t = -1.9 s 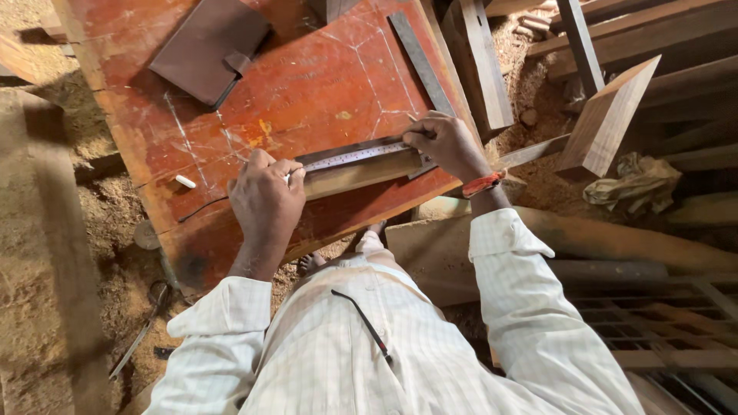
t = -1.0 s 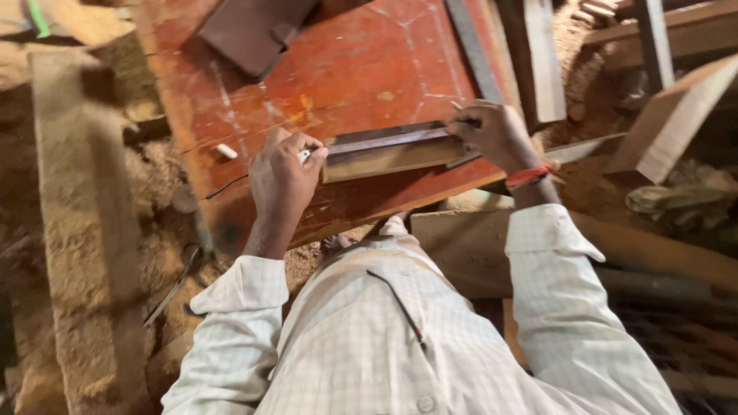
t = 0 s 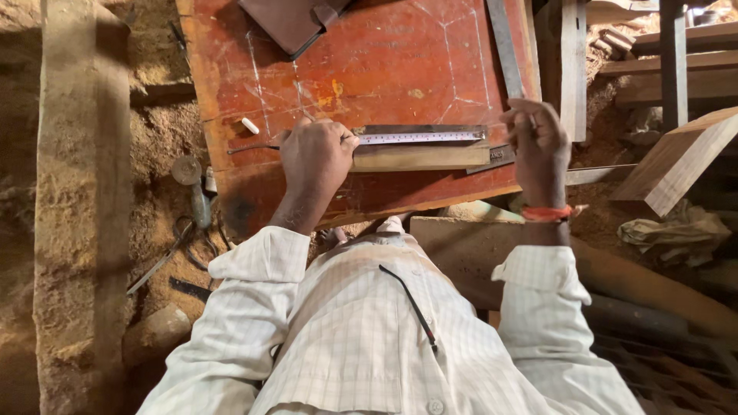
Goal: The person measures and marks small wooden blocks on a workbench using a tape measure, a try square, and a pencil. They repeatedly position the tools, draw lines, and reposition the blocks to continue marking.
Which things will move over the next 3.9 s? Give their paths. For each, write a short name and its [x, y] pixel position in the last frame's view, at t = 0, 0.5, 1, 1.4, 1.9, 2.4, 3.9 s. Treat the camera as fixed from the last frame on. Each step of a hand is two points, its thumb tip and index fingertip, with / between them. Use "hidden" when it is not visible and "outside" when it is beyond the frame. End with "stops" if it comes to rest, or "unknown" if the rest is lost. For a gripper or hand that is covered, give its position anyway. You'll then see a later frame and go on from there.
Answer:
small white tape measure: [345, 139] [341, 142] [340, 142] [341, 142] [344, 142] [346, 141] [288, 191]
metal try square: [509, 67] [509, 67] [509, 67] [509, 67] [509, 67] [509, 67] [598, 154]
dark pencil with blue end: [522, 115] [393, 150] [390, 148] [390, 148] [404, 144] [533, 175] hidden
left hand: [356, 140]/[347, 142] [354, 140]/[346, 142] [353, 141]/[346, 142] [353, 141]/[346, 142] [353, 142]/[347, 146] [357, 142]/[349, 143] [398, 230]/[404, 195]
right hand: [514, 111]/[506, 105] [383, 153]/[383, 146] [379, 150]/[385, 148] [379, 151]/[385, 149] [399, 142]/[399, 141] [536, 169]/[535, 159] [546, 234]/[561, 227]

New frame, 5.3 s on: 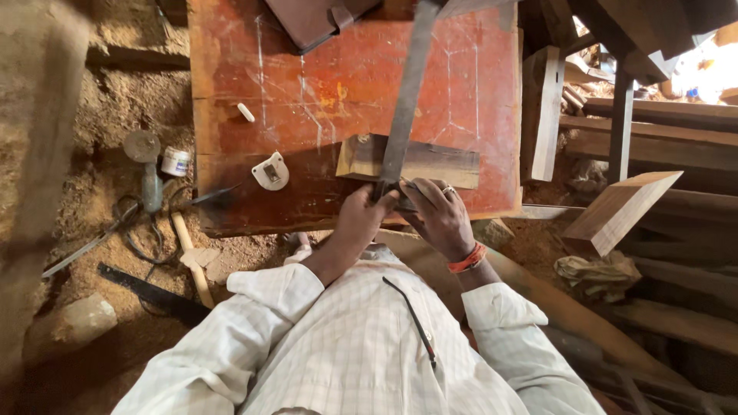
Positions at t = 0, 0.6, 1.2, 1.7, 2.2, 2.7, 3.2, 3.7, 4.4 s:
dark pencil with blue end: [412, 194] [418, 160] [419, 160] [418, 161] [419, 162] [422, 156] [391, 150] [358, 145] [372, 162]
left hand: [397, 194]/[395, 199] [389, 194]/[394, 200] [391, 196]/[394, 201] [391, 198]/[394, 204] [394, 199]/[394, 204] [407, 172]/[406, 165] [381, 131]/[402, 118] [365, 150]/[361, 144] [377, 162]/[376, 160]
right hand: [401, 212]/[404, 183] [402, 215]/[394, 155] [401, 213]/[395, 154] [405, 213]/[394, 157] [403, 211]/[394, 157] [408, 213]/[404, 167] [415, 210]/[402, 162] stops

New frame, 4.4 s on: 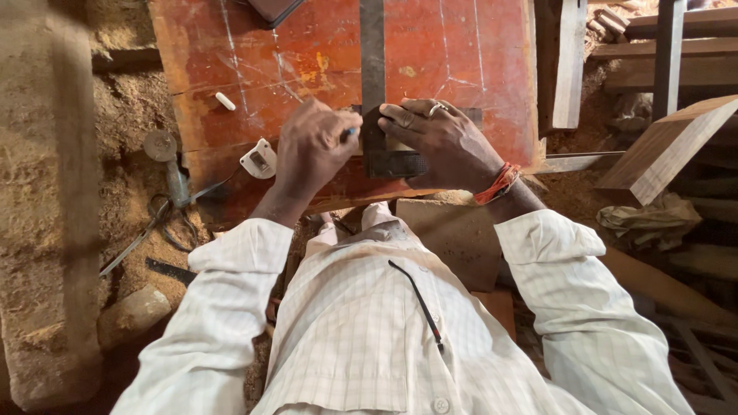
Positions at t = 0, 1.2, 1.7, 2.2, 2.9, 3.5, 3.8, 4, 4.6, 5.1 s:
small white tape measure: [259, 160] [259, 160] [247, 168] [236, 177] [431, 208] [365, 219] [367, 221] [372, 225] [320, 124] [321, 120]
metal try square: [374, 98] [459, 117] [530, 104] [513, 107] [503, 73] stops
dark pencil with blue end: [351, 131] [307, 203] hidden hidden [430, 172] [417, 204] [412, 217] [415, 220] [487, 118] [487, 116]
left hand: [357, 130]/[354, 128] [318, 204]/[318, 201] [221, 163]/[224, 159] [248, 163]/[247, 167] [438, 220]/[450, 199] [382, 233]/[374, 187] [396, 262]/[378, 161] [394, 260]/[387, 168] [343, 125]/[338, 118] [339, 122]/[338, 113]
right hand: [407, 178]/[381, 124] [481, 188]/[492, 157] [512, 189]/[529, 162] [500, 185]/[514, 159] [437, 159]/[406, 167] [449, 192]/[438, 217] [388, 220]/[383, 223] [390, 228]/[398, 232] [462, 115]/[466, 122] [465, 109]/[466, 112]

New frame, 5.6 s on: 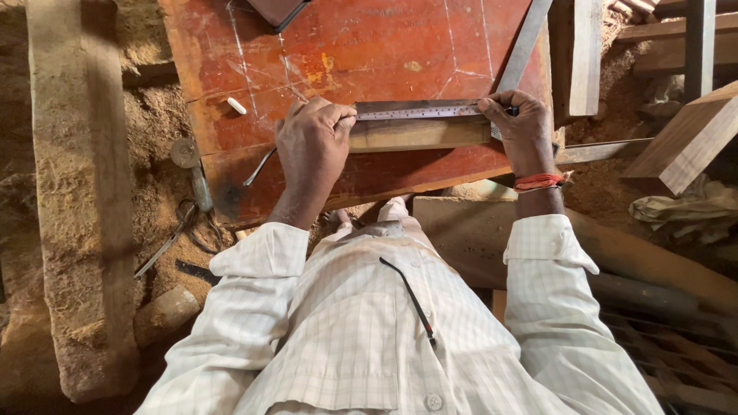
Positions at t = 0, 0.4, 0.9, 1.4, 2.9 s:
dark pencil with blue end: [503, 108] [504, 109] [522, 132] [509, 165] [445, 123]
right hand: [481, 102]/[483, 106] [480, 103]/[484, 105] [537, 150]/[543, 130] [513, 155]/[510, 146] [437, 122]/[439, 119]

